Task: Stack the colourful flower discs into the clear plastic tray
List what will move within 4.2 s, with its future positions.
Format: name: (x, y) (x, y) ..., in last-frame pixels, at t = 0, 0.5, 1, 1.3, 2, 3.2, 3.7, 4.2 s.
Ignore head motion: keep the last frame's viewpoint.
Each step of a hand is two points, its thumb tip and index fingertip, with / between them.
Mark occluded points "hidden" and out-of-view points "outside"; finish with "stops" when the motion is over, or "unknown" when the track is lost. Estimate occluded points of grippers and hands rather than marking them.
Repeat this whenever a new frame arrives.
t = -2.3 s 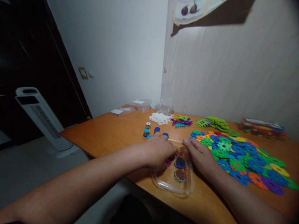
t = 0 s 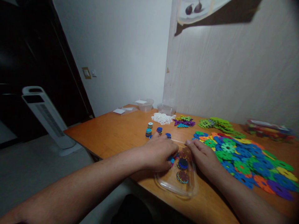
dark blue flower disc: hidden (153, 139) (153, 138) (153, 136) (172, 161) (169, 163) (169, 163) hidden
yellow flower disc: hidden hidden hidden hidden (151, 137) (154, 137) (157, 134) (173, 161)
left hand: (172, 164)/(172, 159) (154, 132)/(156, 132) (156, 142)/(153, 139) (154, 141)/(153, 140) (173, 166)/(177, 162) (154, 140)/(156, 138) (157, 138)/(160, 135) (171, 164)/(174, 163)

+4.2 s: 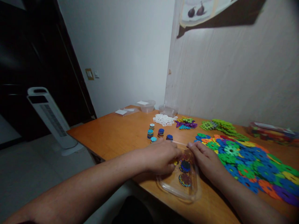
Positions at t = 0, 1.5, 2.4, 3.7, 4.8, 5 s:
turquoise flower disc: (154, 139) (161, 137) (172, 164) (172, 164) (172, 164) hidden
brown flower disc: hidden hidden hidden (155, 137) (171, 157) (171, 156)
left hand: (173, 166)/(176, 165) (161, 142)/(161, 139) (159, 142)/(162, 140) (156, 139)/(154, 138) (175, 161)/(172, 161) (173, 161)/(172, 158)

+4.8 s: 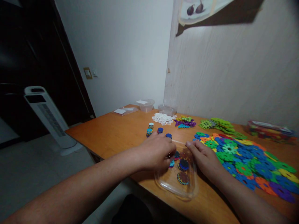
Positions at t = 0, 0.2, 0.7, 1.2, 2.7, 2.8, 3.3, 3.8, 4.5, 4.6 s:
light blue flower disc: hidden hidden (153, 139) (153, 139) (153, 139) (153, 139) (164, 143) (169, 169) (168, 173) (168, 173)
left hand: (173, 160)/(171, 159) (172, 159)/(171, 157) (168, 171)/(170, 176) unknown

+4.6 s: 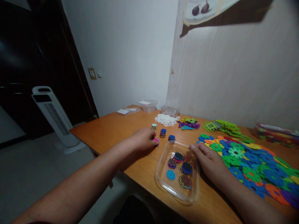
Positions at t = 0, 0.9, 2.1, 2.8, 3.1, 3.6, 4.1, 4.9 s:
pink flower disc: (156, 141) (173, 168) (171, 175) (171, 175) (171, 175) (171, 175) hidden hidden
light blue flower disc: hidden hidden (156, 141) (156, 140) (156, 137) (173, 170) (171, 175) (171, 175)
left hand: (159, 144)/(154, 144) (172, 171)/(172, 172) (159, 145)/(154, 144) (157, 144)/(155, 142) (158, 142)/(158, 139) (173, 176)/(174, 171) (161, 141)/(162, 141) (158, 146)/(154, 146)

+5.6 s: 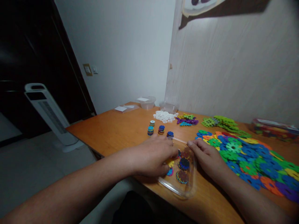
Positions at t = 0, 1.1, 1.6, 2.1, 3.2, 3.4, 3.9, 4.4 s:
yellow flower disc: (171, 164) hidden (165, 170) (165, 170) (165, 170) (165, 170) (165, 170) hidden
yellow flower disc: hidden (154, 138) (154, 138) (154, 138) (154, 138) (154, 136) (165, 165) hidden
left hand: (170, 168)/(173, 164) (167, 175)/(171, 174) (161, 143)/(163, 145) (156, 142)/(152, 142) (155, 141)/(153, 140) (155, 139)/(154, 139) (164, 167)/(170, 169) (172, 174)/(177, 173)

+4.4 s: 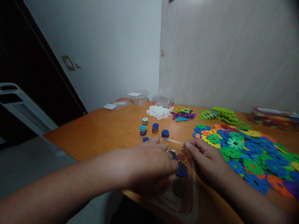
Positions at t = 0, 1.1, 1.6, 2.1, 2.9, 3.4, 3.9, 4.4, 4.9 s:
dark blue flower disc: (146, 140) (146, 140) (146, 140) (147, 140) (163, 170) (161, 175) stops
yellow flower disc: hidden hidden hidden hidden hidden hidden (148, 140) (148, 140) (162, 163)
left hand: (168, 186)/(174, 185) (169, 176)/(167, 172) (143, 136)/(144, 136) (149, 145)/(148, 142) (165, 178)/(169, 175) (162, 180)/(167, 174) (149, 140)/(146, 140) (149, 143)/(146, 142) (161, 168)/(166, 163)

